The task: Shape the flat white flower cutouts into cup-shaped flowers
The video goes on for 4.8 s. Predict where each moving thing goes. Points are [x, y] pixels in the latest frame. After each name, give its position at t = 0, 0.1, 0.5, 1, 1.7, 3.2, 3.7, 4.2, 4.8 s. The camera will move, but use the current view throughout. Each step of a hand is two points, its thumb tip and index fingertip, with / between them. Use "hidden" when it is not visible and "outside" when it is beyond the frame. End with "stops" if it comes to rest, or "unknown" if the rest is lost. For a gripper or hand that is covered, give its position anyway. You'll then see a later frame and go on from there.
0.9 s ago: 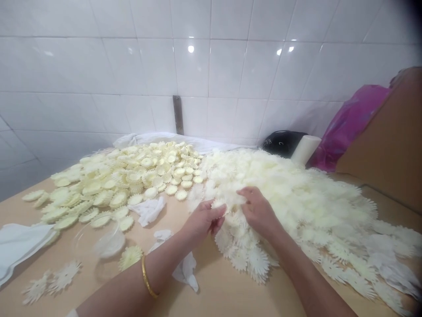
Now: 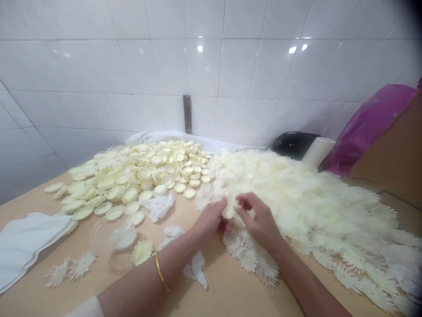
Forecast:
stack of white flower cutouts: [229, 210] [227, 213] [234, 208] [235, 214] [238, 211] [233, 215] [240, 214] [234, 212] [227, 209]
left hand: [226, 197]/[232, 212] [225, 197]/[232, 215] [242, 210]/[241, 212] [235, 214]/[232, 206] [239, 209]/[240, 209] [242, 208]/[242, 220] [246, 209]/[248, 216] [255, 241]/[261, 233] [235, 205]/[231, 217]
right hand: [238, 206]/[236, 204] [235, 210]/[229, 211] [239, 204]/[241, 213] [239, 204]/[244, 214] [245, 198]/[247, 207] [233, 202]/[230, 218] [243, 195]/[241, 214] [255, 186]/[252, 197] [257, 195]/[253, 191]

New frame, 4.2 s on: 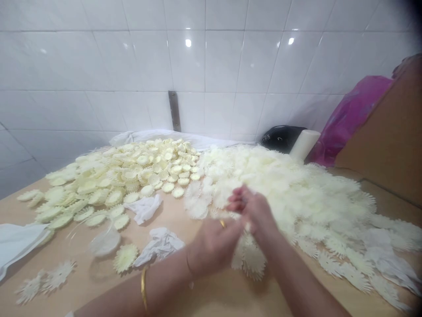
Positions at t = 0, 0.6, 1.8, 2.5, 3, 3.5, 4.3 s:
stack of white flower cutouts: [219, 209] [213, 207] [218, 215] [217, 207] [232, 215] [222, 210] [229, 212]
left hand: [239, 238]/[245, 229] [220, 202]/[218, 215] [222, 201]/[227, 214] [225, 209]/[224, 216] [232, 211]/[226, 227] [227, 208]/[222, 210] [233, 207]/[233, 217]
right hand: [240, 182]/[238, 193] [243, 191]/[239, 187] [224, 207]/[226, 214] [222, 206]/[224, 204] [235, 192]/[240, 204] [231, 191]/[234, 207] [231, 189]/[228, 202]

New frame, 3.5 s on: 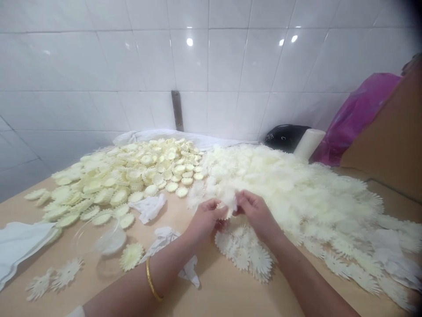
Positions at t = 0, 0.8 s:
left hand: [232, 208]/[227, 210] [239, 207]/[238, 217]
right hand: [237, 191]/[239, 207] [236, 188]/[233, 202]

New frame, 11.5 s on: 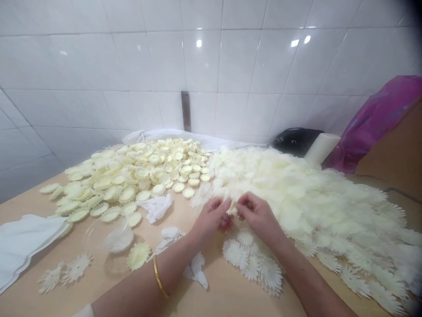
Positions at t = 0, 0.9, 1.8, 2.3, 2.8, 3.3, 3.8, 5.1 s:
stack of white flower cutouts: [232, 209] [223, 205] [232, 212] [230, 208] [232, 208] [228, 207] [230, 207] [225, 212]
left hand: [232, 203]/[228, 212] [233, 207]/[229, 212] [236, 207]/[236, 215] [231, 206]/[231, 209] [229, 208]/[227, 210] [234, 212]/[227, 213] [231, 209]/[225, 212] [229, 202]/[233, 205]
right hand: [235, 204]/[239, 210] [236, 202]/[237, 205] [241, 207]/[234, 209] [236, 209]/[234, 212] [240, 206]/[240, 212] [234, 205]/[236, 210] [242, 200]/[245, 208] [231, 209]/[226, 209]

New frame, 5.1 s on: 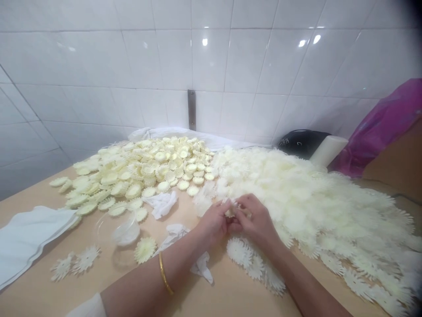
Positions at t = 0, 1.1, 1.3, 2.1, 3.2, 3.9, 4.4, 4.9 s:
stack of white flower cutouts: [230, 211] [236, 210] [236, 215] [241, 216] [240, 214] [237, 217] [239, 217] [247, 217]
left hand: [234, 201]/[238, 204] [242, 207]/[243, 215] [246, 209]/[247, 219] [248, 210]/[247, 226] [242, 212]/[242, 224] [249, 217]/[249, 229] [251, 219]/[246, 234] [247, 223]/[240, 235]
right hand: [237, 208]/[231, 208] [244, 198]/[243, 201] [235, 206]/[239, 216] [243, 198]/[253, 217] [244, 193]/[252, 214] [239, 202]/[244, 215] [239, 205]/[243, 219] [244, 197]/[249, 217]

